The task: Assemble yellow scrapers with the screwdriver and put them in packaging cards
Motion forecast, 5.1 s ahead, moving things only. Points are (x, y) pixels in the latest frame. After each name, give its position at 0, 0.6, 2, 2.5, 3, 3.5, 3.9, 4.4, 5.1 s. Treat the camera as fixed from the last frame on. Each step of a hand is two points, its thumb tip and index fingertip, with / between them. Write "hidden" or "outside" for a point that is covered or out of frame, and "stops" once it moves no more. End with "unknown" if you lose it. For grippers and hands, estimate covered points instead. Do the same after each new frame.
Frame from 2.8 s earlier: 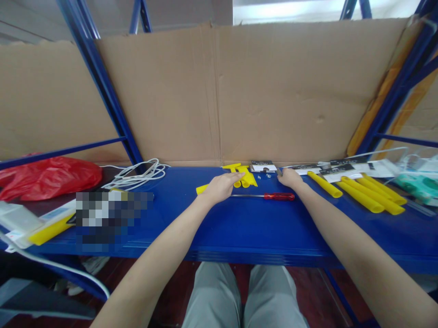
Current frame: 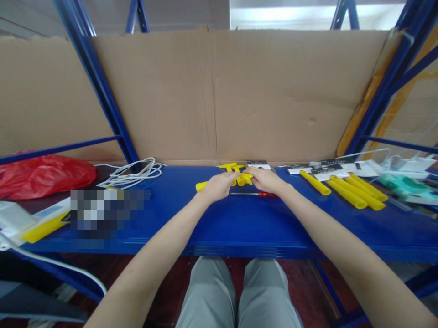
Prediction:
yellow scraper: (217, 182) (216, 182) (213, 182) (211, 181) (211, 181) (213, 182) (233, 175) (220, 165) (221, 174)
small yellow clamp plate: (245, 176) (246, 175) (255, 173) (248, 176) stops
left hand: (230, 182)/(240, 175) (229, 181)/(243, 172) (225, 179)/(234, 170) (223, 179)/(232, 169) (223, 179)/(233, 170) (225, 179)/(230, 173) (230, 183)/(233, 167) (220, 171)/(220, 160) (224, 179)/(223, 174)
right hand: (251, 176)/(242, 173) (255, 175)/(242, 171) (255, 174)/(255, 173) (250, 176)/(249, 176) (247, 180)/(246, 181) (236, 174)/(233, 170) (249, 164)/(245, 162) (258, 163)/(255, 155) (258, 166)/(253, 161)

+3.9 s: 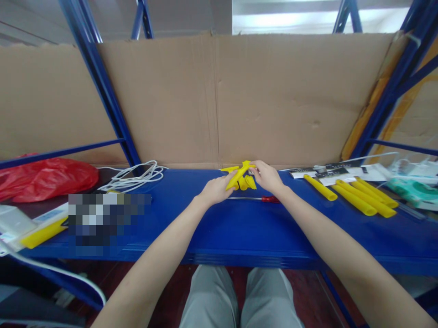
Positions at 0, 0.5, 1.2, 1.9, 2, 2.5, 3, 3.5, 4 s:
yellow scraper: (235, 179) (222, 169) (223, 177) (228, 176) (228, 176) (228, 178) (227, 178) (228, 178) (228, 185)
yellow scraper: (320, 188) (320, 188) (320, 188) (320, 188) (320, 188) (320, 188) (317, 185) (300, 171) (254, 176)
black and white packaging card: (302, 173) (302, 173) (302, 173) (302, 173) (302, 173) (302, 173) (302, 172) (288, 157) (237, 164)
left hand: (233, 187)/(236, 171) (222, 175)/(222, 164) (226, 183)/(225, 177) (229, 184)/(231, 181) (229, 184)/(232, 181) (228, 184)/(228, 175) (228, 182)/(231, 174) (229, 181)/(233, 172) (230, 175)/(231, 170)
right hand: (252, 167)/(247, 165) (261, 167)/(257, 159) (261, 169)/(256, 164) (256, 175)/(250, 176) (256, 176)/(250, 177) (295, 166)/(293, 165) (307, 185)/(311, 180) (293, 172)/(294, 167) (250, 179)/(246, 173)

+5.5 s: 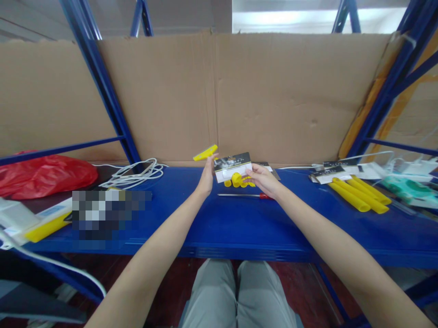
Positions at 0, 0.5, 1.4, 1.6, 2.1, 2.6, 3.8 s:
yellow scraper: (218, 166) (213, 164) (209, 170) (208, 170) (204, 180) (207, 184) (208, 183)
black and white packaging card: (233, 167) (232, 169) (227, 179) (228, 190) (257, 165) (261, 166) (254, 169)
right hand: (243, 170)/(240, 168) (242, 172)/(240, 173) (237, 177)/(236, 178) (237, 179)/(235, 183) (267, 161)/(272, 157) (270, 162)/(272, 159) (250, 172)/(252, 170)

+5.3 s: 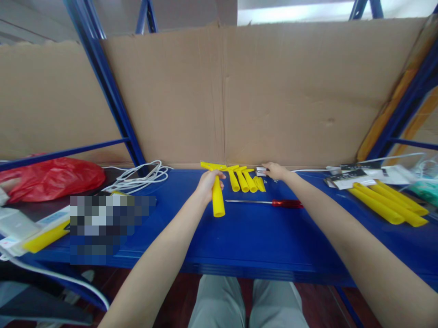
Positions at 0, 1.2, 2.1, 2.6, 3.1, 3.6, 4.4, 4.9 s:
red-handled screwdriver: (278, 203) (278, 203) (280, 205) (281, 192) stops
yellow scraper: (217, 193) (217, 194) (209, 198) stops
black and white packaging card: (262, 170) (267, 170) (271, 172) stops
left hand: (222, 174)/(221, 172) (223, 176)/(222, 173) (221, 182)/(222, 182) (221, 185)/(224, 185) stops
right hand: (261, 172)/(260, 166) (275, 173)/(272, 170) (276, 208)/(278, 204) (277, 195)/(280, 193) (276, 190)/(280, 189) stops

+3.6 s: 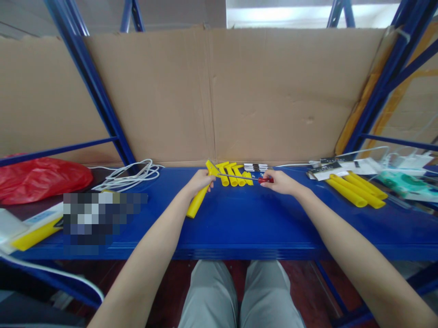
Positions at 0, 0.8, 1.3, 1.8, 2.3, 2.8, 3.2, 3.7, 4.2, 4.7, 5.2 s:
right hand: (262, 183)/(265, 182) (262, 183)/(265, 182) (261, 183)/(264, 185) (259, 184)/(261, 186) (258, 178)/(256, 176) (255, 183)/(258, 183) stops

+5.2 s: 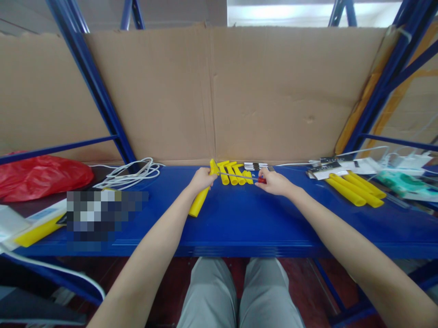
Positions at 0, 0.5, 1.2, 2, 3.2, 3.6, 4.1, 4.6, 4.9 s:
red-handled screwdriver: (261, 180) (261, 181) (262, 183) (262, 182) (263, 187) (262, 186) (277, 186) stops
yellow scraper: (202, 193) (202, 193) (202, 193) (202, 194) (203, 194) (206, 194) (218, 199) (221, 201) (221, 201)
left hand: (215, 178)/(215, 180) (214, 177)/(215, 180) (214, 178)/(214, 180) (214, 178)/(214, 182) (215, 178)/(215, 181) (220, 179)/(219, 181) (237, 184)/(233, 188) (239, 186)/(237, 189) (239, 187)/(236, 189)
right hand: (257, 182)/(259, 179) (256, 184)/(260, 183) (257, 185)/(260, 185) (258, 185)/(260, 183) (260, 191)/(264, 187) (255, 190)/(258, 190) (243, 182)/(244, 181) (245, 183)/(244, 185) (245, 184)/(244, 185)

